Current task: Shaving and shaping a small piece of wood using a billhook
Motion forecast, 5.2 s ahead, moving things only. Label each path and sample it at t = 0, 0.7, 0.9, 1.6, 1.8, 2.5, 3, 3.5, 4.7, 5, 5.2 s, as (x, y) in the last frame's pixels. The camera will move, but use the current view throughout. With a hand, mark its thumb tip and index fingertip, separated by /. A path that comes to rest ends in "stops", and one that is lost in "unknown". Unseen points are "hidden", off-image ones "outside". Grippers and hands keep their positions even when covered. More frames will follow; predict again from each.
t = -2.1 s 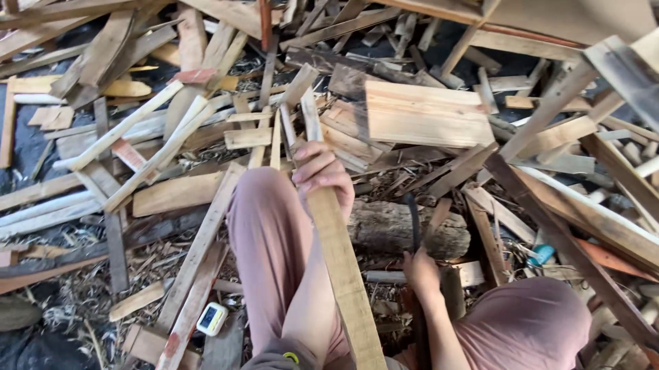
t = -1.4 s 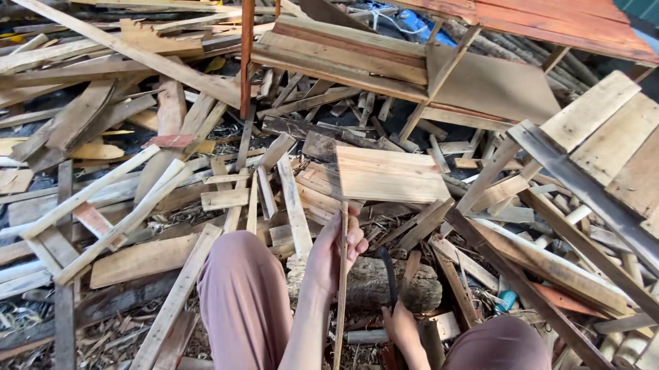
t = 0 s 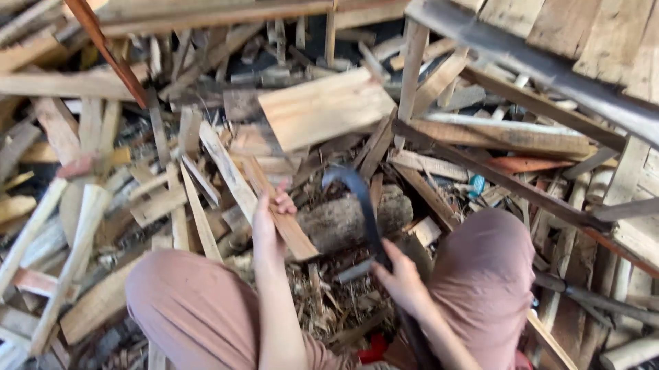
small flat wooden slat: (280, 211) (265, 208) (266, 210) (286, 202) (320, 211) (310, 228) (310, 221) (298, 214) (289, 227) stops
dark curved billhook: (369, 221) (504, 287) (504, 284) (503, 264) stops
small dark brown sandpaper piece: hidden (368, 273) (368, 273) (383, 278) (383, 281) (356, 218) (371, 221) (361, 222) (326, 216) (311, 228) (326, 226)
left hand: (267, 185)/(286, 177) (257, 189)/(270, 178) (258, 187)/(269, 175) (288, 183)/(294, 179) (323, 195)/(326, 194) (302, 236)/(301, 224) (294, 202)/(304, 217) (284, 195)/(292, 205) (256, 214)/(280, 225) (254, 215)/(275, 225) (251, 221)/(275, 230)
right hand: (376, 269)/(378, 242) (506, 351)/(520, 327) unknown

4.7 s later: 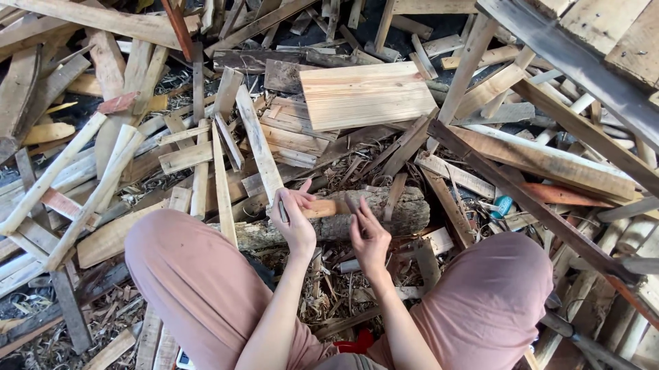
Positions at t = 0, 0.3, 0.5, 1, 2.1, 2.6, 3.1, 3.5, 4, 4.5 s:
small dark brown sandpaper piece: (352, 205) (334, 214) (349, 215) (316, 214) hidden hidden hidden hidden hidden hidden
left hand: (283, 189)/(305, 205) (282, 189)/(300, 204) (278, 195)/(299, 209) (283, 197)/(300, 214) (284, 189)/(297, 209) (293, 193)/(308, 211) (286, 205)/(302, 221) (285, 203)/(300, 223) (290, 205)/(303, 224) (281, 199)/(298, 221)
right hand: (353, 217)/(354, 207) (327, 232)/(323, 210) (338, 221)/(340, 205) (319, 230)/(313, 205) (337, 229)/(339, 206) (336, 232)/(336, 205) (325, 232)/(320, 202) (339, 226)/(332, 203) (339, 224)/(331, 200) (328, 228)/(320, 202)

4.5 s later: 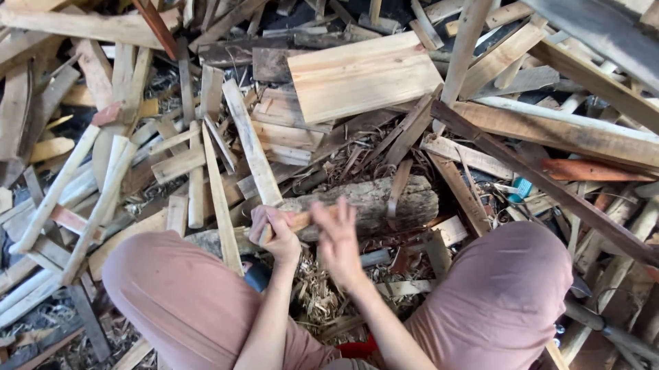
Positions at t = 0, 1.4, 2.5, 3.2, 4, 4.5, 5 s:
small flat wooden slat: (298, 221) (296, 229) (306, 217) (302, 211) (309, 211) stops
left hand: (272, 208)/(292, 228) (294, 212)/(310, 228) (286, 201)/(301, 215) (277, 188)/(293, 200) (284, 194)/(306, 199) (296, 195)/(311, 203) (292, 197)/(308, 208)
right hand: (326, 232)/(316, 206) (330, 232)/(311, 209) (322, 230)/(315, 201) (324, 227)/(318, 200) (351, 230)/(357, 204) (344, 227)/(345, 200) (339, 227)/(345, 200)

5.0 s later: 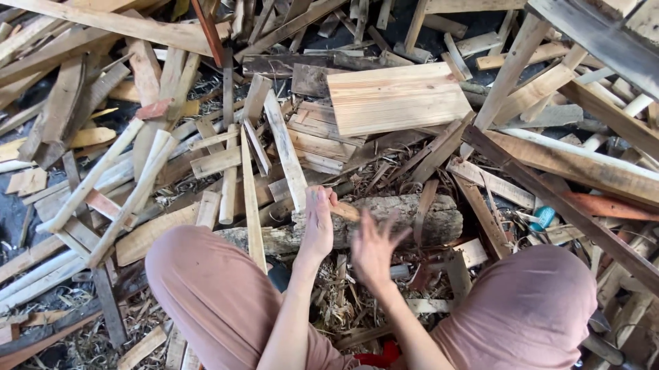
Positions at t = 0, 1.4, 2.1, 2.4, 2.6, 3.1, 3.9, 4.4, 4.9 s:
small flat wooden slat: (339, 208) (318, 195) (315, 199) (327, 200) (322, 197) (331, 200) (325, 202) stops
left hand: (323, 193)/(334, 205) (333, 187)/(305, 189) (328, 188)/(290, 192) (333, 189)/(297, 191) (334, 190)/(307, 189) (331, 195)/(325, 192) (328, 201)/(328, 187) (318, 198)/(317, 189) (316, 196)/(315, 189)
right hand: (356, 229)/(364, 203) (342, 228)/(342, 197) (349, 225)/(350, 196) (360, 223)/(367, 198) (354, 224)/(355, 198) (342, 225)/(337, 194) (351, 223)/(351, 197) (351, 220)/(355, 194) (337, 225)/(337, 195)

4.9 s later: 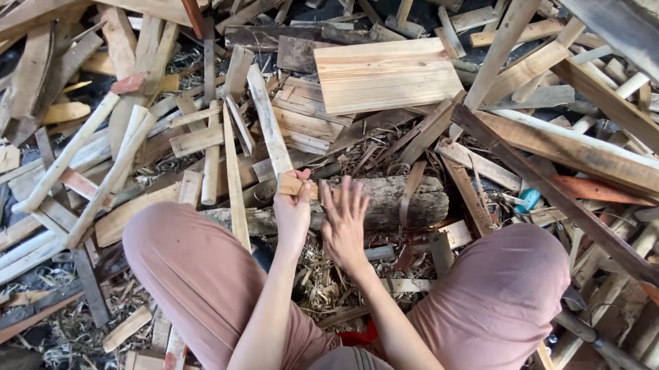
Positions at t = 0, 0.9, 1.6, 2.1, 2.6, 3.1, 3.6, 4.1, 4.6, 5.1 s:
small flat wooden slat: (311, 190) (333, 193) (310, 179) (332, 187) (316, 183) (321, 184) (328, 181) (333, 193) (338, 192) (332, 199)
small dark brown sandpaper piece: hidden hidden hidden hidden hidden hidden (355, 231) (360, 211) (395, 193) (373, 208)
left hand: (307, 185)/(306, 178) (340, 197)/(342, 185) (245, 166)/(246, 155) (275, 167)/(277, 158) (311, 170)/(308, 166) (320, 173)/(315, 169) (335, 175)/(329, 173) (333, 170)/(334, 177) (317, 166)/(330, 172) (298, 176)/(316, 194)
right hand: (329, 214)/(329, 184) (361, 209)/(366, 184) (356, 223)/(364, 193) (407, 208)/(397, 190) (391, 222)/(390, 222) (350, 244)/(362, 238) (363, 235)/(364, 230) (361, 230)/(366, 230) (406, 200)/(409, 197) (365, 216)/(376, 187)

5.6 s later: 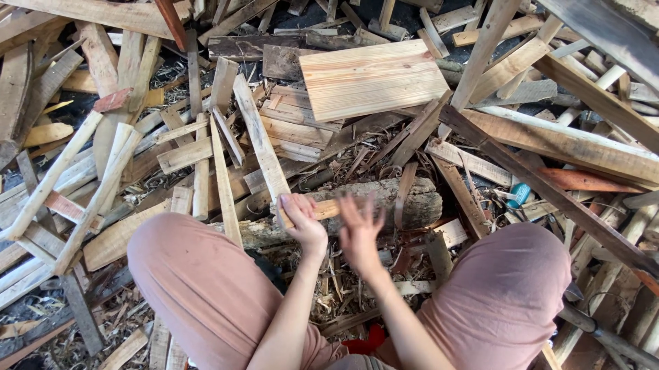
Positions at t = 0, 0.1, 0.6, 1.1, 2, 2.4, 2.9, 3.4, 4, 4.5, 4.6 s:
small dark brown sandpaper piece: (366, 205) (366, 204) (366, 198) (353, 206) (356, 202) (355, 196) (366, 198) (359, 196) (360, 197) (367, 196) (366, 197)
right hand: (345, 220)/(341, 191) (346, 224)/(341, 192) (362, 216)/(361, 191) (354, 224)/(350, 197) (360, 220)/(357, 195) (353, 215)/(352, 190) (366, 210)/(363, 191) (364, 214)/(359, 195) (365, 212)/(354, 190) (361, 197)/(365, 176) (364, 212)/(357, 189)

